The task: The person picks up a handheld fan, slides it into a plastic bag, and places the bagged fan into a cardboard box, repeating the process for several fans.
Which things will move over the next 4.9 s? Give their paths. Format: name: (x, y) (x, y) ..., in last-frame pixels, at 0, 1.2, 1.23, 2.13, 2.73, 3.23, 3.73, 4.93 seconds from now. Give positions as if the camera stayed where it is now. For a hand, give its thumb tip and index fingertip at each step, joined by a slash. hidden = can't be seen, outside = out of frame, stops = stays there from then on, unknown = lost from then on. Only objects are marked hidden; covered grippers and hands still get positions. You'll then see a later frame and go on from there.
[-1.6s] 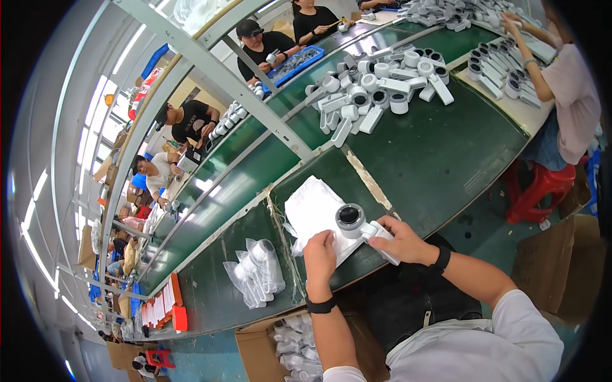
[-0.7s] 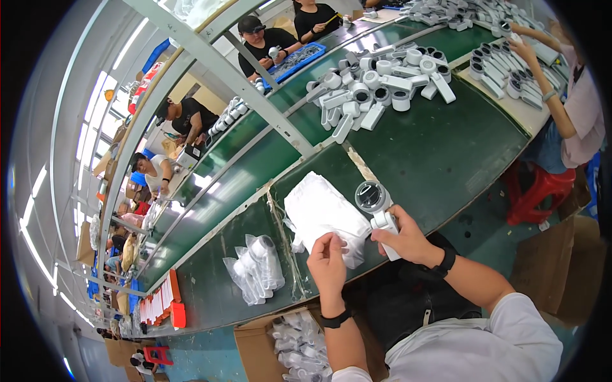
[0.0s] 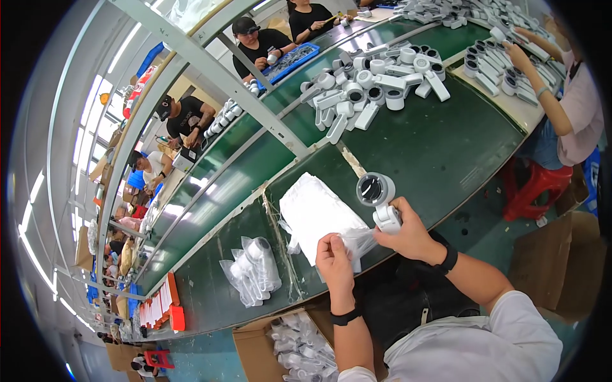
white handheld fan: (381, 201) (375, 237) (375, 237) (373, 237) (372, 224) (367, 228) (297, 271) (234, 290)
clear plastic bag: (356, 242) (358, 228) (357, 228) (347, 229) (371, 222) (367, 230) (303, 267) (232, 290)
clear plastic bag: hidden hidden hidden hidden (338, 266) (338, 266) hidden (348, 258)
left hand: (334, 236)/(339, 237) (367, 239)/(365, 238) (370, 239)/(368, 238) (376, 249)/(373, 248) (402, 258)/(398, 257) (381, 250)/(372, 234) (321, 281)/(305, 269) (357, 275)/(348, 268)
right hand: (377, 233)/(385, 213) (382, 253)/(376, 221) (380, 250)/(376, 219) (380, 244)/(373, 224) (377, 239)/(380, 216) (379, 231)/(376, 228) (376, 253)/(371, 250) (377, 146)/(379, 135)

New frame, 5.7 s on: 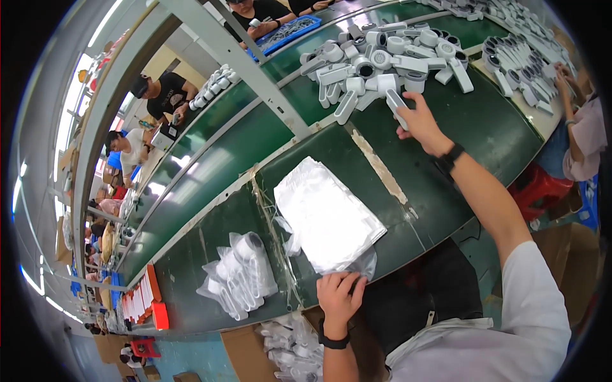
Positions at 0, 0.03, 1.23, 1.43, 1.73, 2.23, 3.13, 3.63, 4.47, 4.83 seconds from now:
white handheld fan: (393, 98) (396, 98) (408, 219) (417, 222) (432, 290) (400, 276) (391, 243) (368, 255) (213, 296) (211, 295)
clear plastic bag: (356, 265) (356, 265) (371, 266) (377, 262) (380, 258) (375, 262) (388, 239) (376, 252) (212, 295) (210, 294)
left hand: (364, 280)/(358, 278) (363, 279)/(358, 277) (342, 267)/(352, 255) (352, 267)/(359, 256) (364, 260)/(367, 253) (373, 271)/(374, 266) (403, 270)/(389, 249) (390, 282)/(383, 259) (228, 309)/(214, 310) (254, 274)/(228, 279)
right hand: (399, 108)/(402, 98) (405, 115)/(406, 102) (398, 254)/(400, 237) (406, 260)/(407, 241) (448, 298)/(429, 265) (418, 287)/(399, 259) (409, 254)/(405, 230) (419, 248)/(418, 242) (409, 232)/(409, 228) (410, 233)/(410, 230)

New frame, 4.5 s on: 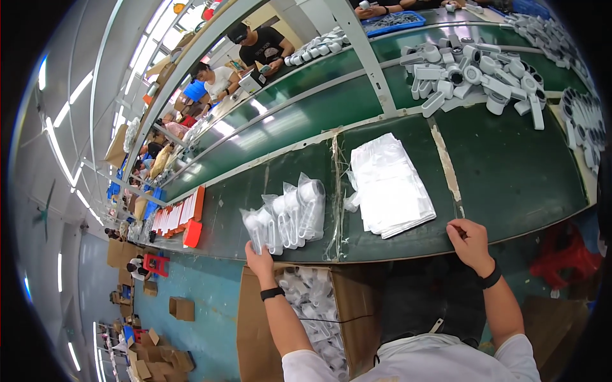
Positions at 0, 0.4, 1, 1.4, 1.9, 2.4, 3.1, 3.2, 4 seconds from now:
white handheld fan: (268, 225) (268, 225) (266, 216) (265, 215) (265, 211) (260, 212) hidden hidden hidden
clear plastic bag: (268, 225) (268, 225) (266, 215) (265, 213) (265, 210) (260, 211) hidden hidden hidden
white handheld fan: (254, 229) (256, 225) (252, 223) (253, 220) (254, 217) (254, 222) hidden hidden hidden
clear plastic bag: (253, 228) (255, 224) (251, 222) (252, 219) (253, 216) (253, 223) hidden hidden hidden
bunch of bagged white fans: (294, 213) (294, 213) (291, 209) (293, 207) (294, 204) (287, 210) (263, 290) (271, 289) hidden
left hand: (262, 246)/(249, 244) (304, 219)/(276, 218) (304, 230)/(271, 223) (304, 227)/(275, 221) (306, 224)/(279, 223) (300, 233)/(272, 229) (285, 292)/(269, 305) (290, 289)/(279, 305) (275, 271)/(267, 271)

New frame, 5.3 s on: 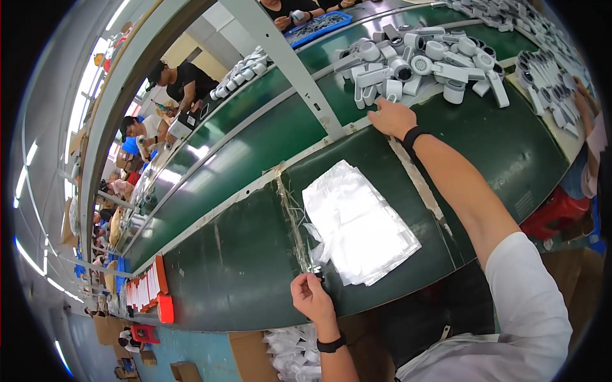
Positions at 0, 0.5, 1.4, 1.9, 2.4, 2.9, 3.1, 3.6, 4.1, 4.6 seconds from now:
white handheld fan: (391, 95) (446, 152) (444, 239) (431, 251) (434, 238) (457, 237) (466, 305) (448, 274) (438, 298) (435, 269)
clear plastic bag: hidden hidden (371, 247) (362, 249) (411, 279) (425, 280) (430, 271) (423, 262) (429, 269) (422, 262)
left hand: (308, 275)/(308, 274) (329, 265)/(324, 263) (365, 246)/(362, 244) (326, 230)/(328, 228) (384, 269)/(386, 267) (389, 265)/(393, 264) (402, 257)/(404, 257) (417, 275)/(415, 272) (401, 267)/(403, 265) (422, 275)/(416, 273)
right hand: (371, 115)/(379, 108) (450, 194)/(444, 151) (435, 282)/(434, 254) (424, 288)/(424, 264) (422, 276)/(426, 246) (448, 277)/(448, 248) (476, 302)/(465, 262) (455, 285)/(438, 259) (453, 299)/(433, 257) (439, 281)/(426, 254)

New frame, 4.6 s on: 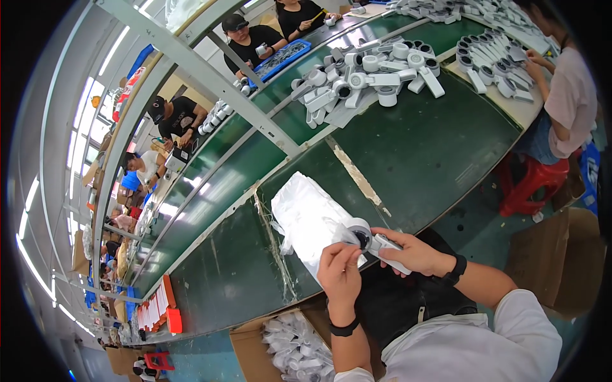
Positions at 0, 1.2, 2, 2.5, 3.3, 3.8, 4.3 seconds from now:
white handheld fan: (371, 243) (366, 252) (379, 226) (345, 246) (244, 274) (250, 276) (250, 276)
clear plastic bag: (343, 232) (352, 239) (375, 222) (353, 243) (241, 272) (248, 277) (248, 277)
left hand: (356, 247)/(351, 246) (347, 249)/(345, 244) (375, 255)/(364, 238) (358, 261)/(362, 244) (254, 281)/(237, 285) (343, 270)/(340, 267) (326, 275)/(326, 272)
right hand: (381, 254)/(371, 234) (370, 260)/(362, 237) (380, 219)/(369, 222) (381, 233)/(376, 229) (394, 213)/(392, 205) (429, 98)/(442, 80) (434, 87)/(437, 90)

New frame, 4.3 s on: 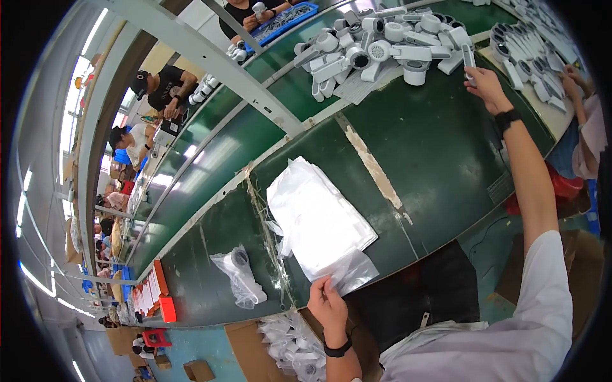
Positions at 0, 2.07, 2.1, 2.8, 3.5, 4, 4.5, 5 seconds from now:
white handheld fan: (467, 53) (373, 304) (373, 303) (363, 270) (379, 250) (352, 275) (278, 293) (216, 295)
clear plastic bag: (348, 273) (351, 262) (351, 262) (319, 259) (366, 242) (352, 269) (296, 292) (214, 295)
left hand: (328, 281)/(328, 278) (333, 256)/(333, 248) (333, 257)/(334, 248) (350, 266)/(349, 261) (359, 290)/(362, 282) (369, 278)/(361, 252) (316, 296)/(306, 273) (227, 301)/(223, 304)
right hand: (466, 72)/(467, 76) (398, 286)/(371, 238) (397, 285)/(367, 241) (373, 269)/(363, 237) (378, 251)/(369, 234) (370, 256)/(365, 248) (377, 269)/(376, 269) (399, 232)/(398, 233)

